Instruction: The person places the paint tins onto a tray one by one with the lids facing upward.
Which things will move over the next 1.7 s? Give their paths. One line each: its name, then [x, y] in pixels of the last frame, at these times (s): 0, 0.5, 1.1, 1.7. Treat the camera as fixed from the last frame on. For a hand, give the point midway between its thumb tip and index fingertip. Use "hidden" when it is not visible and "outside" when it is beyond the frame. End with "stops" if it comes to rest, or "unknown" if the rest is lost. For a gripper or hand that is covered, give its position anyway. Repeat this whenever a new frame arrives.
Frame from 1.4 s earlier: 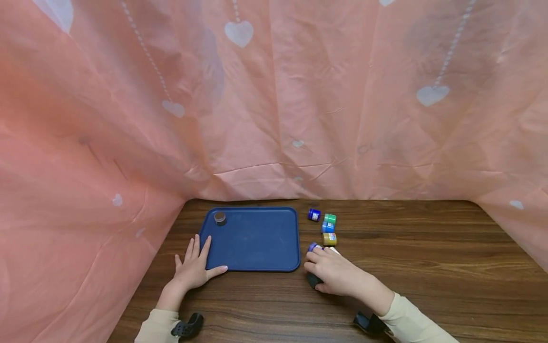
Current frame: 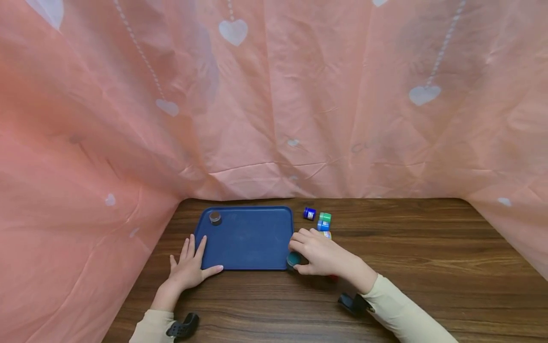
teal paint tin: [294, 260] [275, 253] [261, 245] [249, 235]
right hand: [297, 260] [279, 255] [265, 246] [252, 236]

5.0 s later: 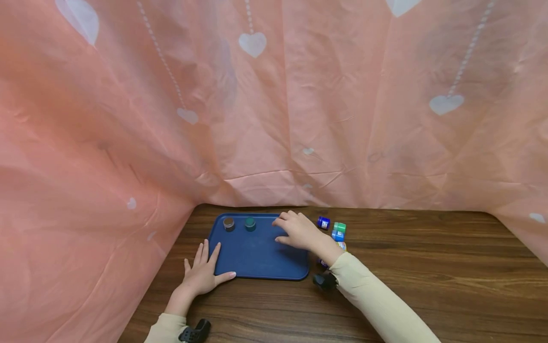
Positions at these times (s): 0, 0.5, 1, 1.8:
right hand: [279, 234] [294, 241] [309, 255] [324, 273]

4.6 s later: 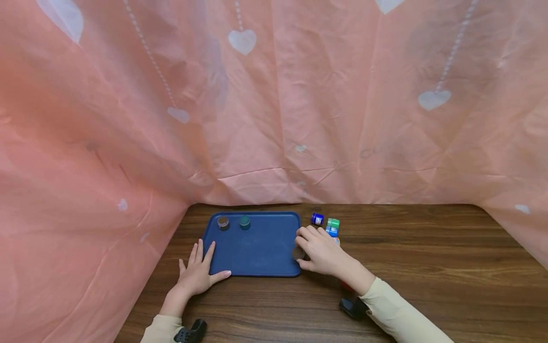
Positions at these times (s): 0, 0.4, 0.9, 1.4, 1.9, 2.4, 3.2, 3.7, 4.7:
brown paint tin: [299, 253] [289, 244] [279, 233] [271, 228] [270, 224] stops
right hand: [302, 253] [293, 243] [283, 235] [276, 230] [275, 225] [276, 223] [273, 225] [283, 234] [320, 262]

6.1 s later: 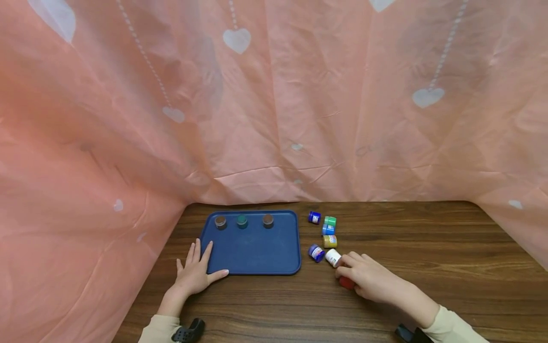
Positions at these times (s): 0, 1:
red paint tin: [347, 282] [311, 273]
right hand: [351, 282] [314, 275]

